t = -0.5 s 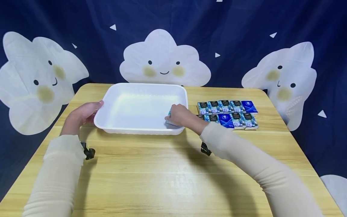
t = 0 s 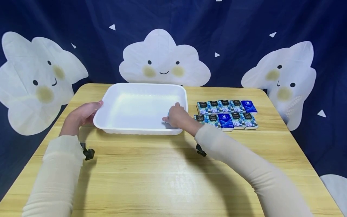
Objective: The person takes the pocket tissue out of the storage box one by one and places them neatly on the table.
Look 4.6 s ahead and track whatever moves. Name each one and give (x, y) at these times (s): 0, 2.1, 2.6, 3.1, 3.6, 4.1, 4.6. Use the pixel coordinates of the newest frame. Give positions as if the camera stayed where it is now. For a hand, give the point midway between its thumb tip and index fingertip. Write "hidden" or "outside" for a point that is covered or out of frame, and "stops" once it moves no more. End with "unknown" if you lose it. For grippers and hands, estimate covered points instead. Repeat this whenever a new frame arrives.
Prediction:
blue floral pocket tissue pack: (170, 120) (171, 109) (190, 99) (216, 97) (242, 103) (258, 111) (260, 116)
right hand: (167, 117) (168, 108) (186, 95) (213, 94) (240, 101) (258, 108) (260, 114)

